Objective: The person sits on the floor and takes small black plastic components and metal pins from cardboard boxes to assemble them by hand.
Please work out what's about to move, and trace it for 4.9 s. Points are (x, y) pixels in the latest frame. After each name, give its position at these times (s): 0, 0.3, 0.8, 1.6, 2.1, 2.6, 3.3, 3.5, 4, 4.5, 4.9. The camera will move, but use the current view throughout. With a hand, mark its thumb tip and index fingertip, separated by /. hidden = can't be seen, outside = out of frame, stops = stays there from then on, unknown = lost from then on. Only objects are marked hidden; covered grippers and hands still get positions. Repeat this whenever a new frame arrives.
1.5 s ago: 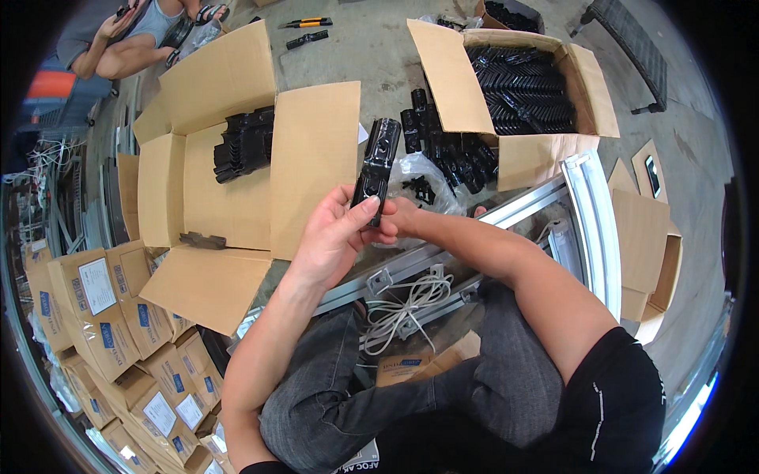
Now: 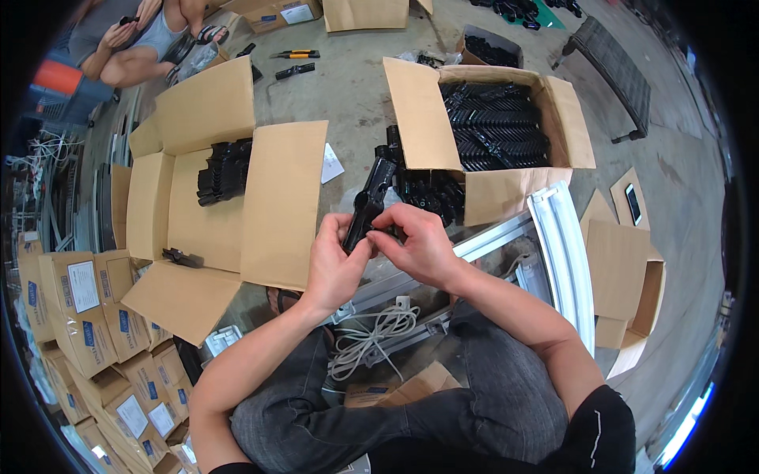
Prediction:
black tubular pipe joint: (369, 204) (365, 204) (368, 203) (370, 203) (371, 205) (370, 205) (372, 206) (370, 206) (368, 206) (371, 206) (387, 219)
left hand: (370, 238)/(359, 222) (369, 234)/(354, 222) (370, 234)/(356, 220) (370, 235)/(355, 221) (368, 239)/(356, 222) (367, 235)/(355, 221) (365, 240)/(355, 221) (365, 239)/(355, 222) (369, 236)/(358, 223) (368, 235)/(363, 228) (366, 242)/(377, 240)
right hand: (375, 238)/(382, 227) (370, 236)/(378, 224) (372, 235)/(382, 228) (372, 233)/(382, 232) (371, 236)/(384, 228) (372, 236)/(383, 227) (369, 237)/(382, 229) (371, 235)/(385, 227) (376, 223)/(385, 225) (388, 211)/(394, 213) (412, 189)/(393, 185)

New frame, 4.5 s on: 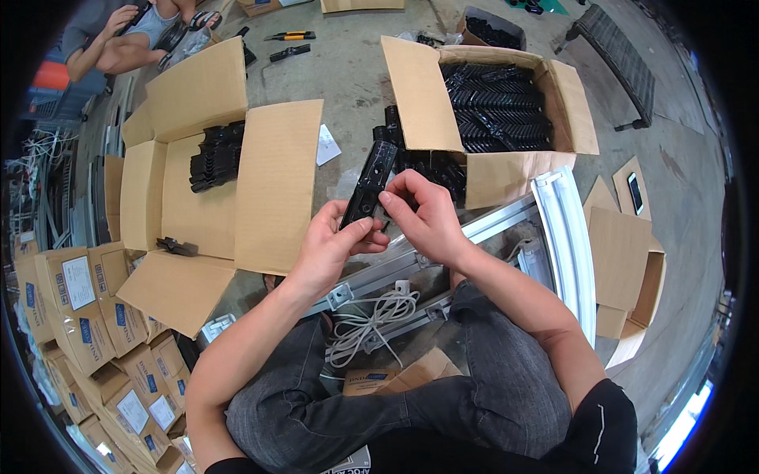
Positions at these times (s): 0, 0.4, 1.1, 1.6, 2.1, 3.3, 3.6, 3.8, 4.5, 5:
black tubular pipe joint: (369, 188) (385, 202) (379, 222) (381, 222) (375, 228) (365, 224) stops
left hand: (365, 218)/(361, 211) (364, 226)/(375, 223) (376, 231)/(380, 219) (375, 228)/(381, 217) (378, 221)/(378, 211) (363, 217)/(371, 210) (356, 215)/(368, 209) (352, 212)/(368, 208) (353, 214)/(367, 205) (358, 219)/(367, 204)
right hand: (386, 193)/(393, 195) (412, 170)/(392, 166) (378, 204)/(377, 199) (383, 201)/(380, 197) (379, 207)/(375, 202) (400, 186)/(394, 195) (407, 187)/(398, 192) (400, 195)/(392, 192) (389, 194)/(386, 194) (388, 200)/(385, 196)

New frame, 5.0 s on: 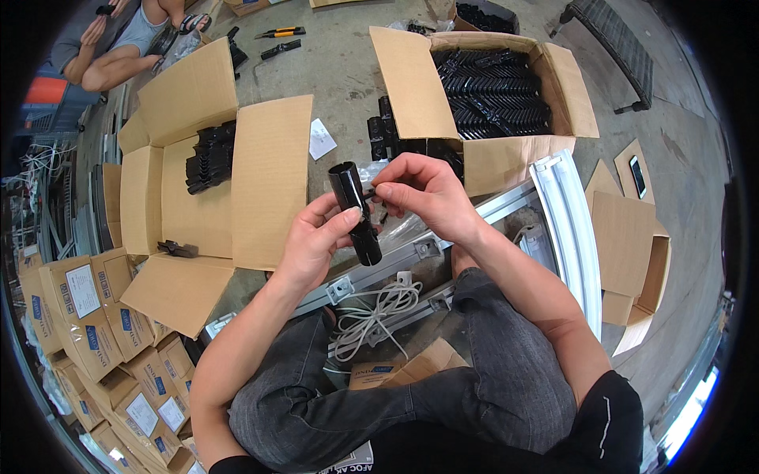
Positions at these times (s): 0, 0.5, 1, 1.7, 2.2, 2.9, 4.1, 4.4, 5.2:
black tubular pipe joint: (355, 214) (362, 213) (370, 214) (368, 214) (370, 215) (370, 214) (307, 204) (326, 212) (318, 216)
small black bolt: (370, 193) (377, 197) (381, 198) (387, 200) (387, 200) hidden hidden hidden hidden
left hand: (352, 211)/(361, 196) (364, 218)/(365, 196) (376, 222)/(371, 195) (377, 223)/(371, 196) (376, 224)/(372, 198) (380, 226)/(364, 197) (313, 209)/(322, 181) (331, 223)/(340, 195) (322, 213)/(335, 197)
right hand: (381, 191)/(379, 187) (378, 197)/(378, 192) (386, 202)/(387, 196) (389, 204)/(394, 196) (388, 205)/(392, 198) (376, 203)/(378, 190) (352, 231)/(349, 229) (341, 229)/(344, 230) (347, 223)/(349, 220)

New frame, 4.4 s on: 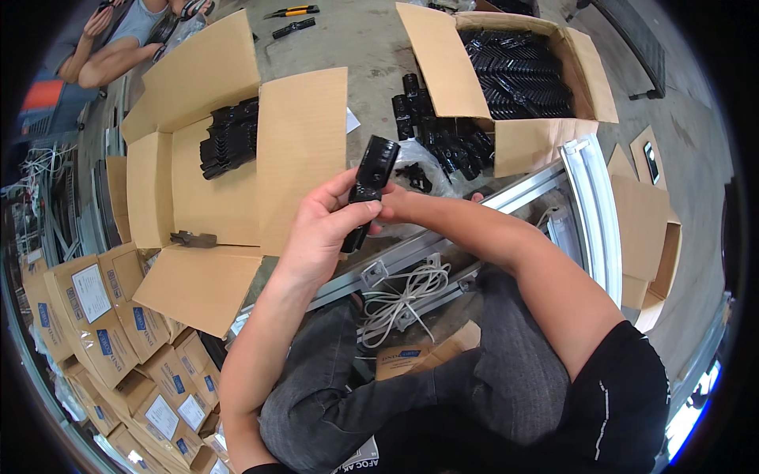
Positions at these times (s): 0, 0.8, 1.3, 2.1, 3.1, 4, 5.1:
black tubular pipe joint: (369, 193) (356, 198) (391, 178) (391, 175) (389, 170) (392, 173) (390, 181)
left hand: (376, 204)/(381, 175) (363, 194)/(373, 176) (383, 162)/(399, 154) (391, 165)/(388, 146) (392, 166)/(382, 145) (393, 167)/(387, 147) (386, 165)/(390, 151)
right hand: (363, 211)/(366, 212) (371, 204)/(372, 201) (416, 167)/(415, 158) (417, 171)/(418, 159) (412, 169)/(417, 157) (411, 170)/(416, 155) (407, 177)/(423, 166)

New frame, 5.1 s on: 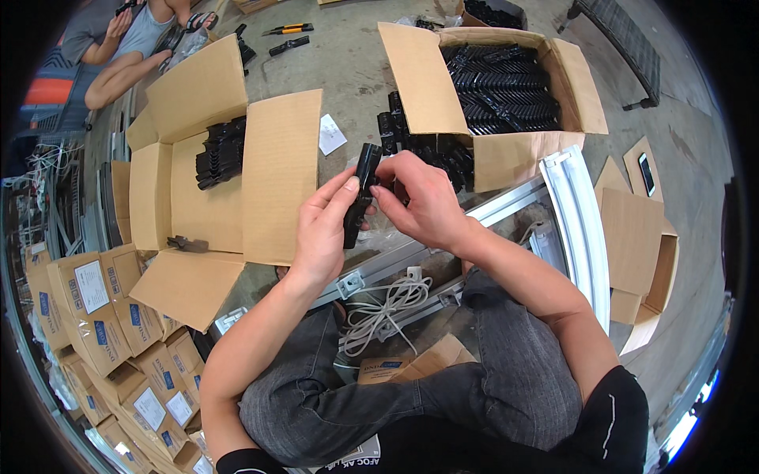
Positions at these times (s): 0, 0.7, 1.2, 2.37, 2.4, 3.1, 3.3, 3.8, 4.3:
black tubular pipe joint: (359, 196) (363, 199) (363, 203) (388, 210) (392, 203) (454, 178) (451, 162) hidden hidden
left hand: (353, 181)/(362, 167) (350, 182)/(373, 178) (351, 184)/(374, 187) (360, 194)/(365, 203) (359, 193)/(363, 201) (387, 221)/(390, 224) (392, 226)/(393, 229) (303, 163)/(332, 163) (322, 180)/(340, 182)
right hand: (372, 192)/(389, 181) (374, 196)/(388, 184) (378, 199)/(389, 187) (415, 218)/(416, 204) (420, 214)/(422, 202) (439, 159)/(440, 176) (439, 149)/(441, 162) (408, 175)/(409, 174) (396, 194)/(392, 190)

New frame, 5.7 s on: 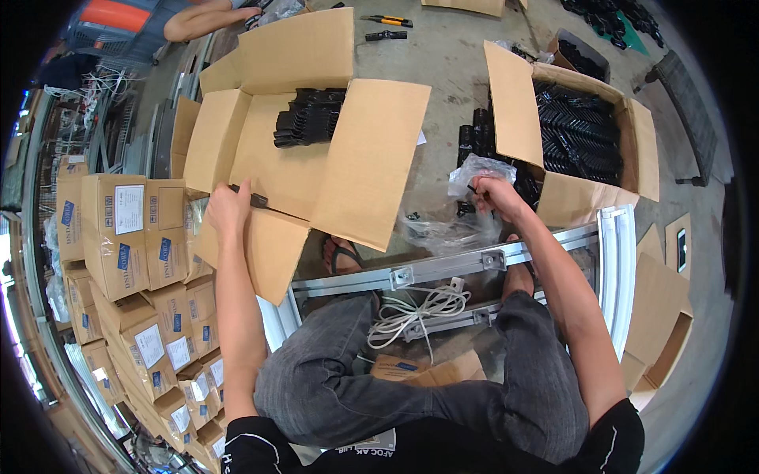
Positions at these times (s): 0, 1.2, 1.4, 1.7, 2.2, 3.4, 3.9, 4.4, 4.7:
black pipe joint half: (248, 196) (251, 168) (260, 150) (262, 154) (265, 159) (338, 143) (426, 189) (445, 203) (457, 207)
black pipe joint half: hidden (273, 169) (275, 164) (274, 170) (276, 169) (353, 166) (447, 218) (452, 227) (463, 215)
left hand: (246, 184)/(232, 191) (273, 166)/(257, 169) (286, 160)/(259, 156) (278, 165)/(251, 162) (281, 174)/(259, 178) (359, 170)/(358, 155) (449, 219)/(445, 207) (455, 220)/(441, 205) (457, 231)/(447, 209)
right hand: (479, 189)/(480, 191) (473, 182)/(472, 188) (473, 183)/(471, 189) (474, 184)/(472, 189) (475, 182)/(477, 191) (472, 170)/(457, 178) (466, 179)/(457, 190) (470, 169)/(463, 188) (479, 165)/(469, 190)

